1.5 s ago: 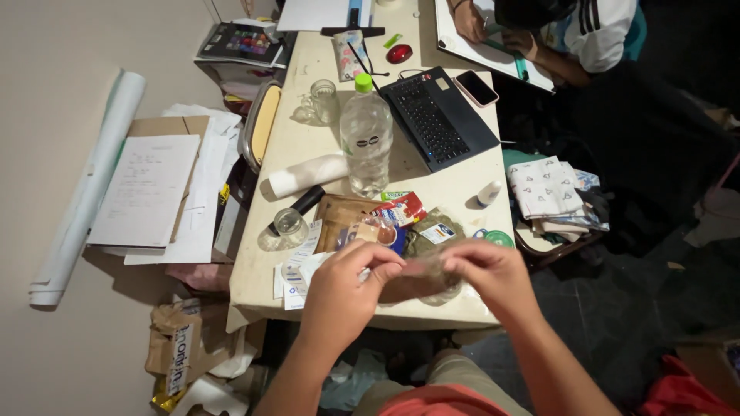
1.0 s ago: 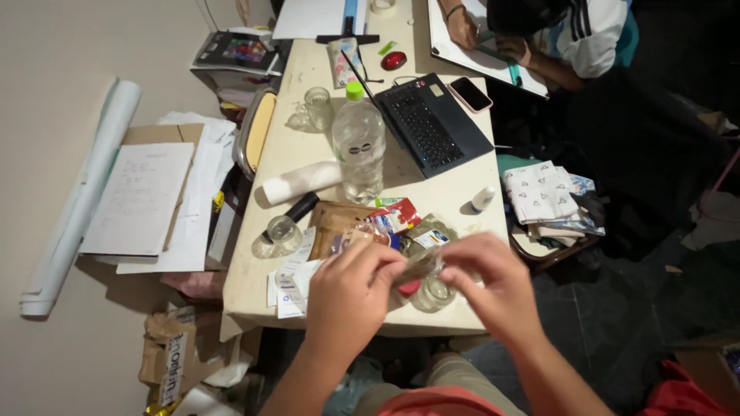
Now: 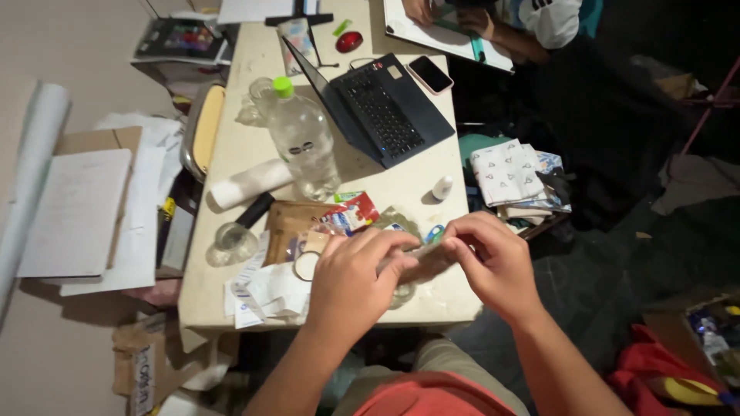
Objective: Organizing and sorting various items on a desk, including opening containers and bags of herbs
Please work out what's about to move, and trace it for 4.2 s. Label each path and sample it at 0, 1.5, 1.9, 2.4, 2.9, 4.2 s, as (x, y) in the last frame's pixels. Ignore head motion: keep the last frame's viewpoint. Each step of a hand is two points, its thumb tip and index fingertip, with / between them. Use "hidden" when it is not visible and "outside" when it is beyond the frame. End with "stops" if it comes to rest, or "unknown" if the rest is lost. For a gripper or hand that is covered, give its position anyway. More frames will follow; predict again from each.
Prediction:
small clear herb bag: (423, 261) (421, 215) (428, 244) (427, 252) (427, 250) (398, 260)
blue-handled scissors: (432, 235) (486, 198) (467, 223) (470, 234) (457, 233) (416, 214)
left hand: (413, 261)/(415, 247) (402, 218)/(396, 218) (417, 234)/(411, 234) (411, 239)/(408, 233) (416, 239)/(414, 235) (378, 265)/(380, 262)
right hand: (445, 237)/(445, 242) (491, 222)/(487, 193) (489, 246)/(459, 218) (486, 253)/(465, 226) (469, 253)/(450, 226) (402, 210)/(416, 254)

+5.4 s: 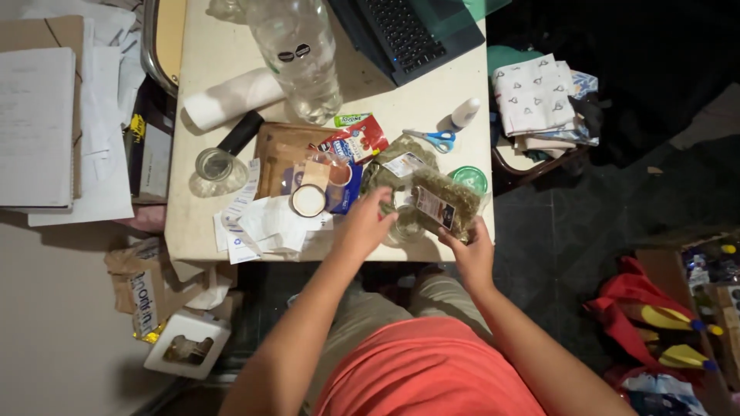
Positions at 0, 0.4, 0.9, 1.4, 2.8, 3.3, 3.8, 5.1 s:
small clear herb bag: (443, 203) (436, 208) (428, 210) (422, 206) (422, 207) (420, 206) (417, 204) (414, 205)
left hand: (398, 219)/(393, 193) (404, 207)/(398, 170) (406, 207)/(402, 197) (397, 206)/(393, 197) (391, 210)/(384, 201) (389, 208)/(382, 202) stops
right hand: (441, 229)/(458, 218) (440, 231)/(459, 217) (432, 226)/(452, 204) (441, 243)/(462, 217) (436, 232)/(449, 207) (439, 231)/(453, 201) (449, 226)/(456, 215) (425, 229)/(434, 219)

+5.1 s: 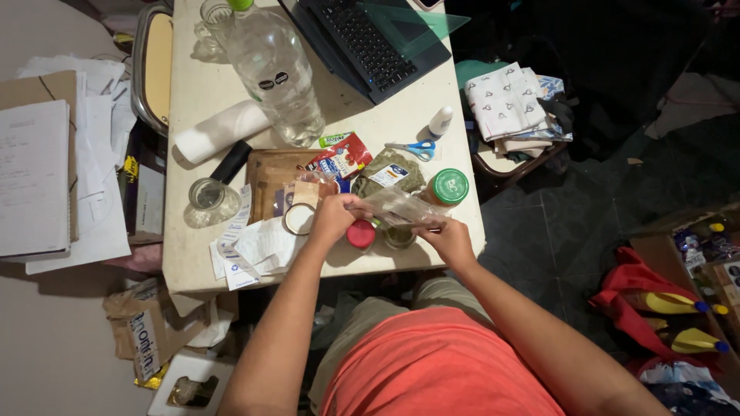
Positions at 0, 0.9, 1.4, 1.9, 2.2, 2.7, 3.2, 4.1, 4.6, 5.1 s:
small clear herb bag: (401, 209) (401, 209) (401, 207) (402, 208) (413, 211) (419, 213) stops
left hand: (373, 216)/(369, 210) (371, 216)/(368, 210) (369, 215)/(367, 208) (371, 214)/(368, 206) (378, 216)/(379, 206) (387, 218)/(390, 204) stops

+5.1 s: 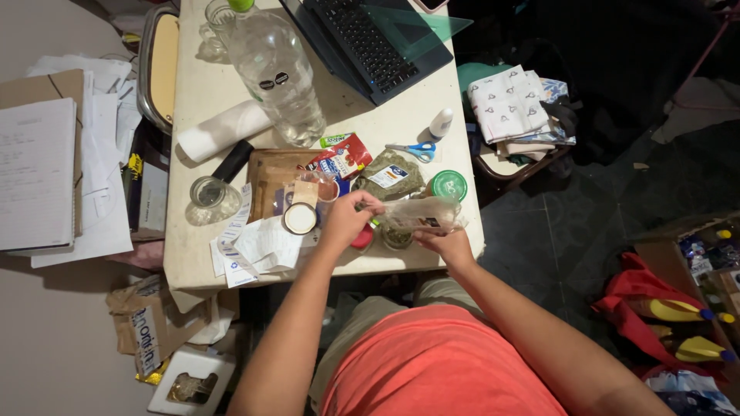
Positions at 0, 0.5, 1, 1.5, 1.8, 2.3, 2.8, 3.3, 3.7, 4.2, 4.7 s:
small clear herb bag: (420, 215) (420, 215) (419, 216) (412, 205) (387, 177) (327, 189) (388, 174) (409, 196) (421, 213) stops
left hand: (384, 214)/(382, 206) (389, 224)/(385, 214) (384, 227)/(382, 214) (381, 220)/(376, 217) (379, 211)/(372, 206) (346, 221)/(342, 217) (389, 207)/(379, 206) (386, 217)/(382, 213) (387, 213)/(379, 204) (390, 217)/(389, 210) (392, 218)/(384, 215)
right hand: (412, 236)/(417, 228) (412, 237)/(417, 228) (414, 234)/(420, 224) (413, 237)/(421, 226) (398, 255)/(413, 209) (396, 249)/(404, 213) (393, 249)/(405, 215) (404, 237)/(426, 206) (413, 229)/(422, 218) stops

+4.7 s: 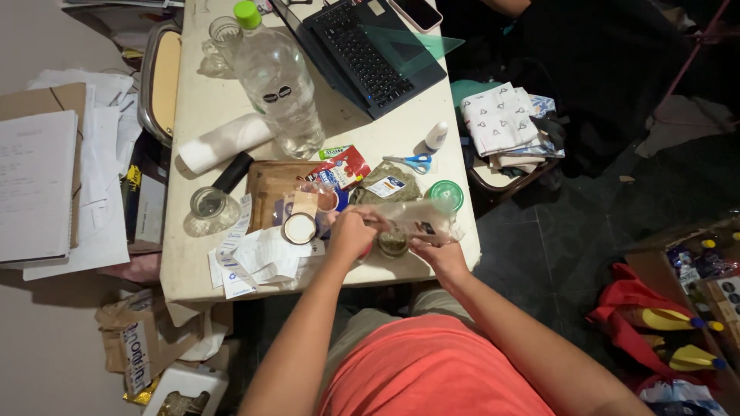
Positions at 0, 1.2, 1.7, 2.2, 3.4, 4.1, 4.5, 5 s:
small clear herb bag: (416, 222) (408, 215) (428, 221) (430, 222) (414, 216) (286, 181) (219, 314) (233, 300)
dark jar lid with white inside: (298, 229) (298, 229) (298, 229) (298, 229) (298, 229) (293, 233) (291, 235) (288, 205)
left hand: (389, 228)/(382, 226) (387, 211)/(379, 208) (389, 216)/(391, 214) (384, 211)/(393, 208) (385, 219)/(383, 218) (309, 215)/(305, 217) (262, 329)/(262, 329) (271, 332)/(270, 331)
right hand: (409, 240)/(414, 232) (404, 237)/(412, 230) (408, 241)/(412, 234) (407, 232)/(411, 228) (400, 238)/(409, 224) (390, 225)/(392, 214) (310, 250)/(278, 226) (295, 223)/(286, 194)

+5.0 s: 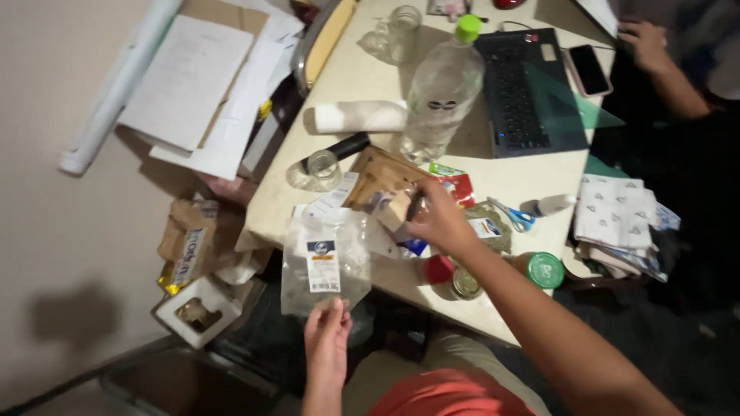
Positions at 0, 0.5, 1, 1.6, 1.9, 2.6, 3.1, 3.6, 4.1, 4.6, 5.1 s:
small clear herb bag: (325, 263) (392, 183) (391, 168) stops
small glass herb jar: (466, 283) (466, 283) (468, 277) (547, 305) (574, 311) (562, 275) (504, 276) (512, 283) (512, 283) hidden hidden
dark jar lid with white inside: (414, 206) (470, 279) (475, 268) (576, 313) (618, 321) (562, 278) (492, 271) (497, 285) (497, 285) (497, 285) hidden
small jar with red lid: (439, 269) (439, 269) (439, 269) (439, 269) (439, 269) (440, 268) (440, 268) (468, 276) (472, 283) (472, 283) hidden
large clear herb bag: (486, 230) (486, 230) (486, 230) (486, 230) (486, 230) (486, 230) (486, 230) (486, 227) (473, 220) (508, 232) (511, 242)
left hand: (337, 306)/(335, 303) (378, 206)/(368, 201) (384, 261)/(387, 253) (511, 271)/(541, 268) (523, 261)/(548, 257) (485, 229)/(485, 207) (455, 282)/(439, 250) (480, 291)/(466, 253) (442, 281)/(422, 257) (510, 220)/(476, 192) (480, 236)/(462, 213)
right hand: (409, 223)/(413, 194) (456, 296)/(475, 275) (451, 278)/(472, 257) (549, 309)/(563, 267) (599, 315)/(579, 275) (531, 301)/(547, 248) (491, 295)/(486, 276) (488, 263)/(486, 255) (507, 225)/(496, 219) (554, 225)/(548, 193) (581, 247)/(588, 242)

